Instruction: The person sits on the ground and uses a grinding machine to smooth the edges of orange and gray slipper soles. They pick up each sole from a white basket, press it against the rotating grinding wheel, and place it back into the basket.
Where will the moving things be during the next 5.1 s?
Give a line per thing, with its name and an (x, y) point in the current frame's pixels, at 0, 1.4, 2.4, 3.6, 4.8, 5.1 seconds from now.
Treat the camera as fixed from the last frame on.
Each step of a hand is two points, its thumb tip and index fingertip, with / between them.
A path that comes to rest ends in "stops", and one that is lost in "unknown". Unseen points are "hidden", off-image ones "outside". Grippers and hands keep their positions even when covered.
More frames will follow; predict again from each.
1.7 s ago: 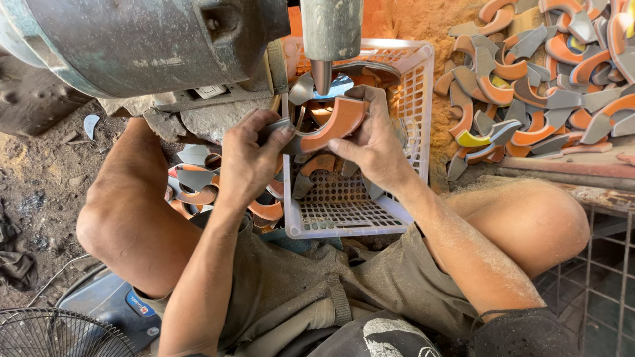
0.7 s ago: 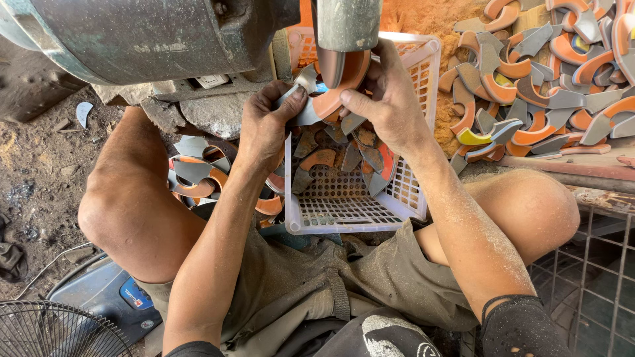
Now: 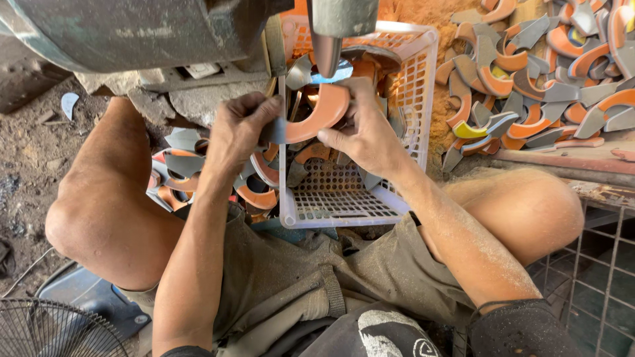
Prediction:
orange and gray curved sole piece: (313, 123) (211, 165) stops
orange and gray curved sole piece: hidden (352, 125) (388, 78) (354, 80) (358, 91) (358, 90)
left hand: (279, 104)/(280, 110) (332, 155)/(327, 138) (401, 101)/(416, 115) (384, 111)/(363, 89) (397, 119)/(398, 142) (390, 122)/(393, 134)
right hand: (322, 133)/(333, 90) (370, 109)/(376, 100) (357, 33)/(353, 29) (362, 76)/(353, 50) (360, 59)/(354, 48) (359, 60)/(356, 44)

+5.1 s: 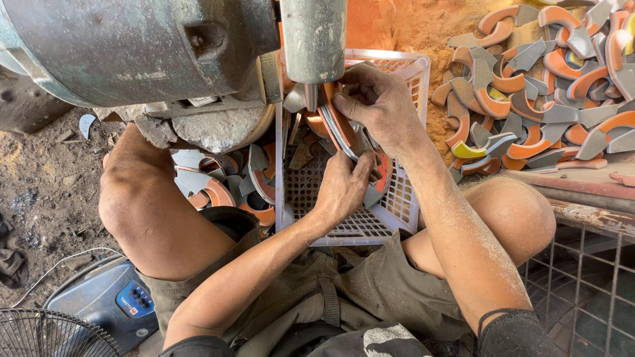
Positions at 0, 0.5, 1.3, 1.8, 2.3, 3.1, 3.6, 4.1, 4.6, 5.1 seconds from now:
orange and gray curved sole piece: (337, 125) (333, 121) (332, 109) (333, 105) (329, 106) (359, 114) (341, 87) (346, 81) (348, 69) (348, 58)
left hand: (369, 153)/(374, 164) (359, 150)/(362, 167) (351, 133)/(351, 160) (348, 127)/(345, 155) (338, 130)/(334, 140) (348, 164)/(343, 141) (339, 109)/(338, 122) (336, 103)/(341, 115) (338, 103)/(349, 108) (344, 107)/(356, 107)
right hand: (335, 100)/(333, 85) (333, 94)/(333, 74) (331, 76)/(337, 62) (335, 61)/(341, 53) (352, 55)/(354, 46) (364, 111)/(357, 109) (373, 69)/(360, 77) (372, 60)/(358, 71) (358, 50)/(354, 64) (339, 54)/(340, 62)

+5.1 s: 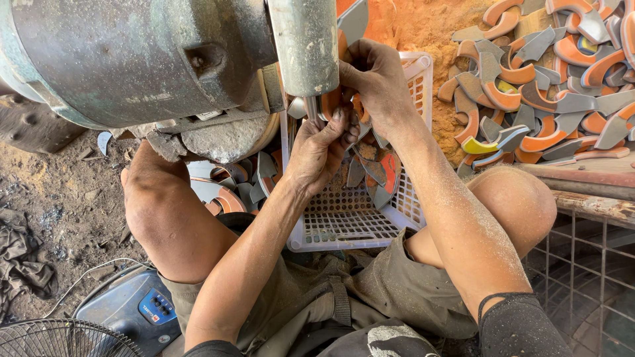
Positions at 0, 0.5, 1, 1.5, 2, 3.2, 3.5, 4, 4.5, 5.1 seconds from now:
orange and gray curved sole piece: (338, 64) (331, 103) (333, 119) (336, 126) (361, 145) (328, 111) (328, 114) (326, 119) (321, 121) (320, 127)
left hand: (338, 112)/(351, 111) (346, 123)/(353, 123) (356, 138)/(360, 132) (372, 165)/(369, 153) (329, 166)/(322, 129) (317, 133)/(310, 125) (315, 135)/(305, 126) (311, 140)/(300, 133) (303, 143)/(289, 136) (299, 146)/(288, 140)
right hand: (328, 62)/(331, 69) (320, 85)/(324, 79) (319, 104)/(316, 85) (333, 126)/(325, 112) (369, 102)/(355, 138) (336, 98)/(346, 55) (333, 101)/(342, 59) (330, 108)/(337, 70) (324, 115)/(334, 83) (324, 121)/(335, 95)

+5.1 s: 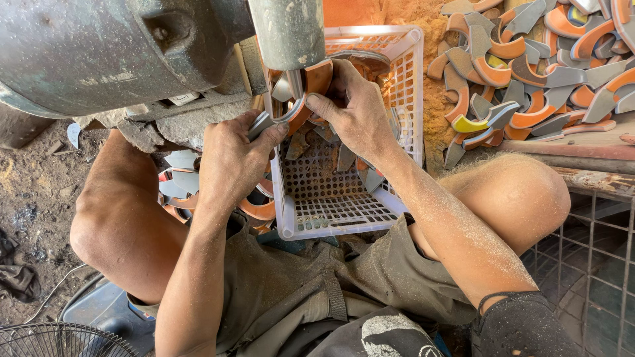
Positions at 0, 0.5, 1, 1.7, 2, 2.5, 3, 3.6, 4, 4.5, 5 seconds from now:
orange and gray curved sole piece: (303, 106) (300, 111) (300, 109) (322, 94) (316, 90) (312, 95) (307, 103) (308, 107) (308, 112) (311, 116) (316, 135)
left hand: (280, 128)/(269, 122) (279, 130)/(262, 118) (281, 139)/(269, 138) (302, 112)/(303, 101) (297, 101)/(298, 96) (290, 102)/(295, 96) (283, 107)/(287, 101) (279, 108)/(281, 100) (277, 111)/(281, 100) (277, 116)/(275, 120) (287, 136)/(276, 128)
right hand: (307, 100)/(318, 71) (304, 108)/(315, 81) (309, 120)/(312, 94) (331, 83)/(338, 20) (324, 77)/(334, 3) (321, 80)/(329, 8) (314, 95)/(332, 24) (311, 107)/(329, 48) (310, 115)/(331, 62) (308, 126)/(331, 73) (325, 137)/(339, 94)

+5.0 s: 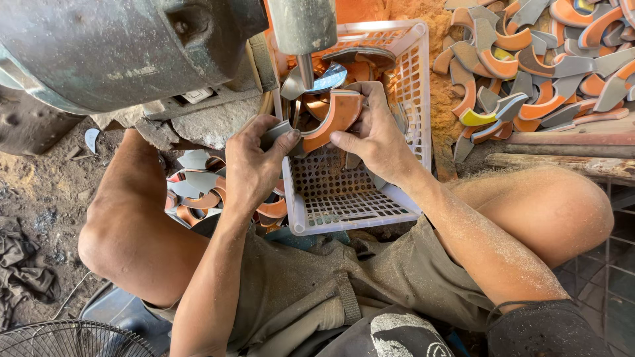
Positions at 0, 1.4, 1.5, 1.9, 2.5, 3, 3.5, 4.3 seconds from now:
orange and gray curved sole piece: (325, 132) (318, 121) (318, 125) (230, 197) (259, 158) stops
orange and dark gray curved sole piece: hidden hidden hidden (364, 144) (361, 147) (353, 136) (361, 98) (365, 86)
left hand: (297, 134)/(286, 126) (280, 108)/(284, 119) (280, 115)/(285, 124) (222, 172)/(217, 177) (239, 142)/(228, 146) (350, 160)/(336, 141) (381, 131)/(390, 137) (380, 104)/(395, 108)
right hand: (334, 134)/(348, 91) (317, 120)/(337, 75) (316, 128)/(336, 83) (365, 146)/(372, 134) (361, 161)/(362, 139) (367, 102)/(346, 117) (352, 74)/(343, 63) (325, 49)/(323, 48)

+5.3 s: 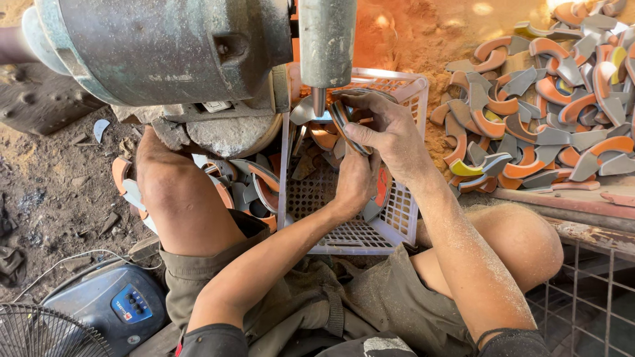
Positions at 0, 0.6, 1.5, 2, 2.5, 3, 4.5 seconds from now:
orange and dark gray curved sole piece: (344, 126) (347, 125) (344, 134) (339, 131) (339, 122) (343, 113) (347, 150)
left hand: (375, 157)/(366, 141) (391, 155)/(387, 153) (375, 162)/(371, 186) (366, 165)/(361, 188) (361, 152)/(358, 165) (361, 138)/(357, 160) (311, 152)/(311, 137)
right hand: (347, 126)/(343, 101) (352, 109)/(340, 99) (343, 110)/(341, 96) (341, 106)/(342, 90) (342, 90)/(346, 79) (346, 74)/(351, 70) (369, 162)/(356, 132)

